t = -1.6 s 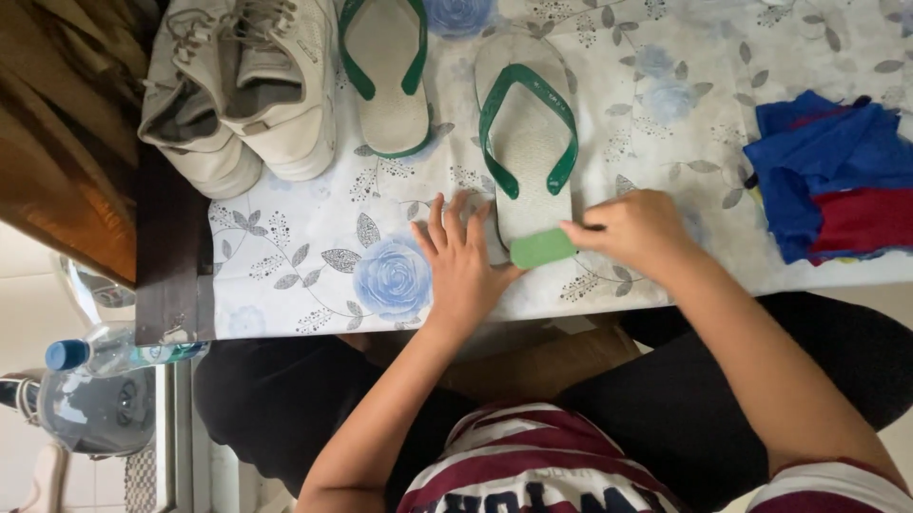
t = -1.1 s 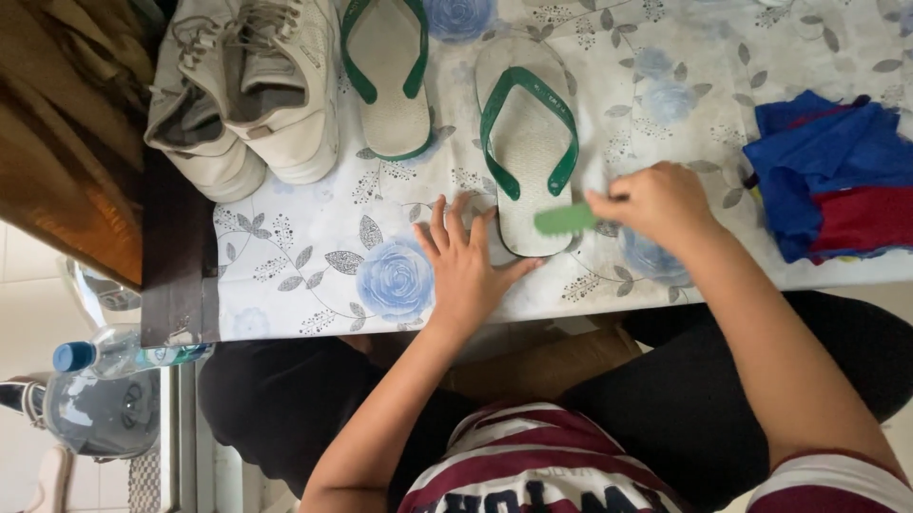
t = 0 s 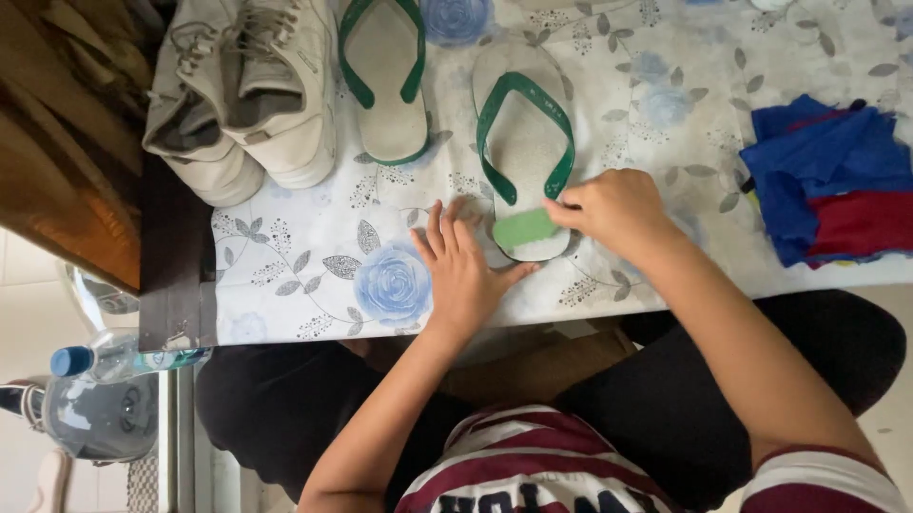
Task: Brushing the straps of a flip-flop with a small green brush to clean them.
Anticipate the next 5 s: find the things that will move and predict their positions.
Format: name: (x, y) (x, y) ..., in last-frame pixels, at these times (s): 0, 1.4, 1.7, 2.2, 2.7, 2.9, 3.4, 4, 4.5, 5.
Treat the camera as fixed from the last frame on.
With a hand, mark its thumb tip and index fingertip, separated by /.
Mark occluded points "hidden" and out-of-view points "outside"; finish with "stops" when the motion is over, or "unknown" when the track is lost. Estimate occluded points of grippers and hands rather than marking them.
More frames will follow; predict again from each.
small green brush: (538, 224) (557, 195) (579, 211) (557, 195) (545, 216) (578, 203) (569, 186) (532, 231) (569, 219) (574, 201)
left hand: (540, 273)/(482, 219) (536, 272)/(474, 204) stops
right hand: (547, 203)/(588, 216) (566, 181)/(599, 197) (591, 198)/(624, 212) (569, 183)/(599, 203) (552, 196)/(592, 224) (589, 190)/(617, 206) (576, 170)/(608, 194) (546, 216)/(564, 225) (581, 200)/(605, 214) (587, 183)/(617, 207)

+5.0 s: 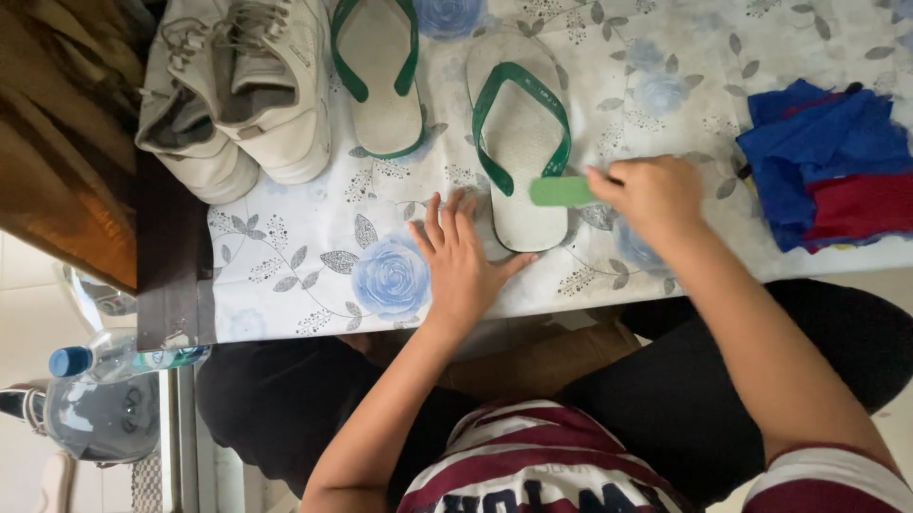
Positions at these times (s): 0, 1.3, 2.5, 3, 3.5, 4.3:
small green brush: (573, 191) (557, 179) (581, 186) (562, 151) (532, 191) (515, 179)
right hand: (586, 172)/(617, 195) (566, 164)/(608, 183) (588, 168)/(631, 190) (573, 138)/(609, 155) (542, 182)/(578, 193) (530, 166)/(560, 181)

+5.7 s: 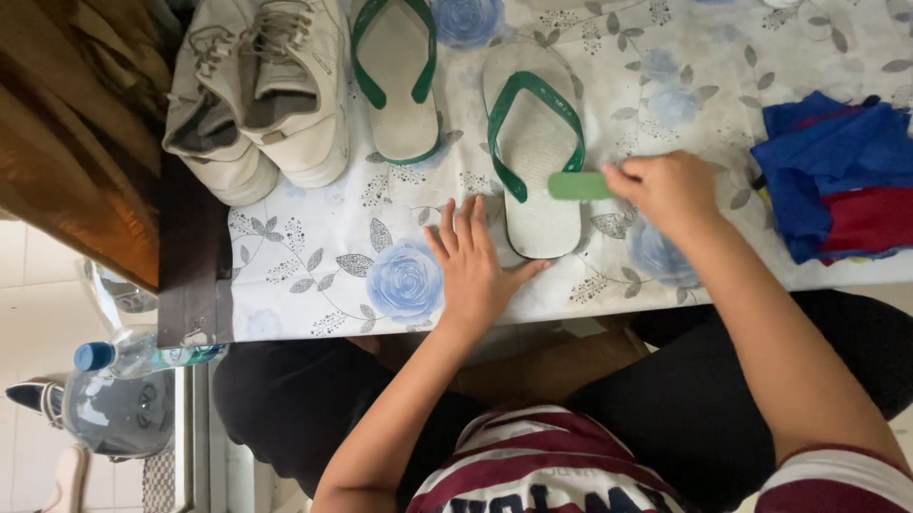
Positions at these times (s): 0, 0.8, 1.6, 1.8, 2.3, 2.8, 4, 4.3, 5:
small green brush: (591, 185) (599, 183) (583, 216) (562, 193) (549, 223) (554, 242) (552, 228) (575, 195) (576, 215)
right hand: (596, 174)/(628, 194) (610, 165)/(648, 193) (594, 197)/(616, 215) (567, 179)/(600, 191) (554, 210)/(593, 232) (569, 221)/(598, 243) (559, 210)/(605, 230) (584, 175)/(617, 199) (590, 195)/(620, 214)

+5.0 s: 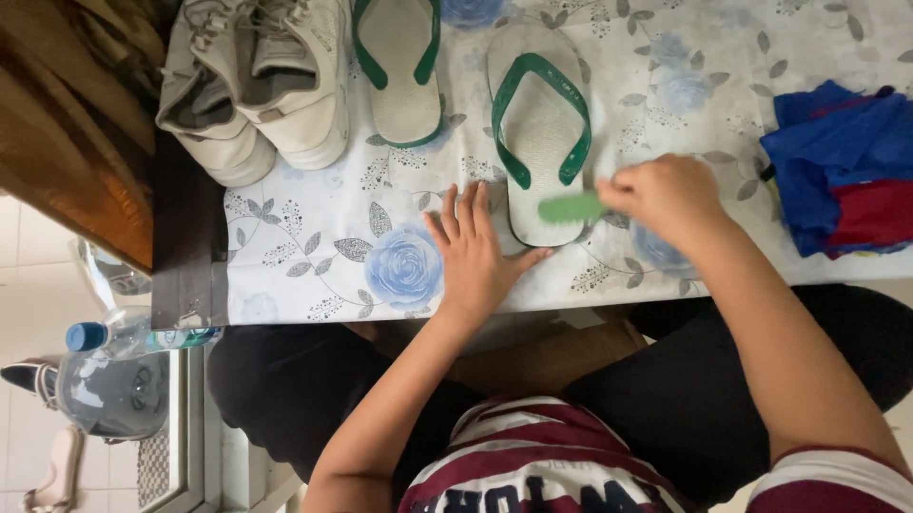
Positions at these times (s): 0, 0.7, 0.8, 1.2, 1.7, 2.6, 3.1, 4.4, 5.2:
small green brush: (582, 205) (535, 217) (556, 222) (549, 224) (557, 224) (555, 205) (577, 228) (591, 219) (561, 235)
right hand: (596, 185)/(627, 205) (557, 189)/(585, 217) (583, 199)/(611, 220) (571, 200)/(595, 217) (575, 193)/(613, 219) (578, 186)/(597, 204) (593, 199)/(637, 228) (607, 196)/(639, 224) (584, 210)/(611, 237)

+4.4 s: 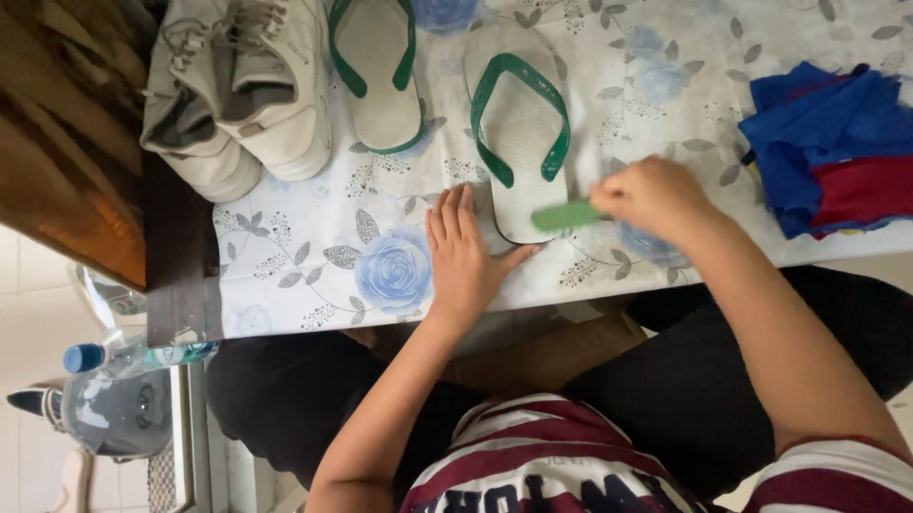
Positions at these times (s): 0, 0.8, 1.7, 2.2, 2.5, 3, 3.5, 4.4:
small green brush: (576, 214) (547, 231) (564, 204) (579, 159) (553, 185) (596, 171) (588, 171) (554, 205)
right hand: (591, 190)/(624, 217) (568, 205)/(597, 231) (585, 173)/(607, 191) (609, 126)/(626, 160) (578, 157)/(600, 186) (612, 162)/(642, 166) (598, 155)/(630, 160) (560, 189)/(590, 183)

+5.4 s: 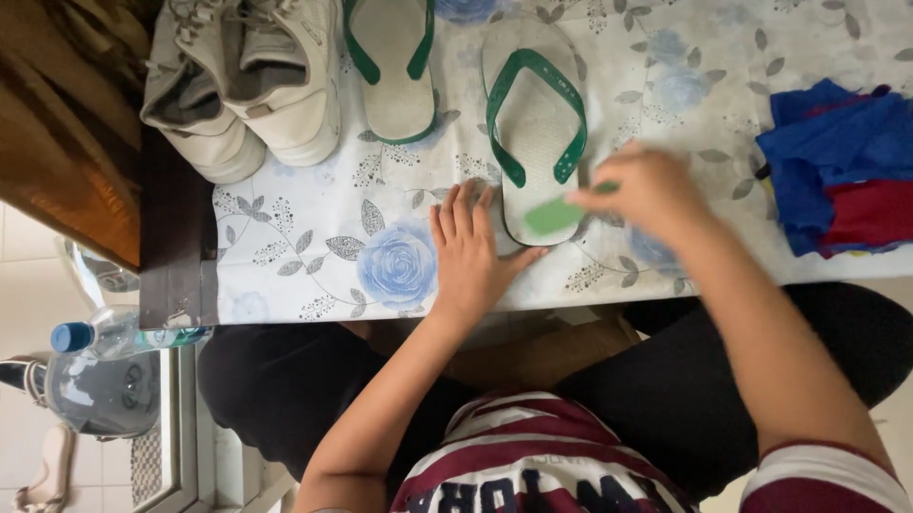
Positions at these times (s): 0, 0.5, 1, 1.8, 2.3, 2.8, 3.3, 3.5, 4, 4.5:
small green brush: (565, 211) (582, 185) (606, 162) (605, 171) (606, 161) (578, 173) (557, 208) (590, 177) (607, 159) (567, 176)
right hand: (567, 192)/(600, 196) (594, 161)/(625, 171) (621, 123)/(653, 153) (616, 141)/(647, 152) (623, 135)/(654, 142) (589, 143)/(617, 155) (566, 179)/(590, 182) (596, 150)/(631, 157) (613, 139)/(651, 151) (574, 153)/(609, 160)

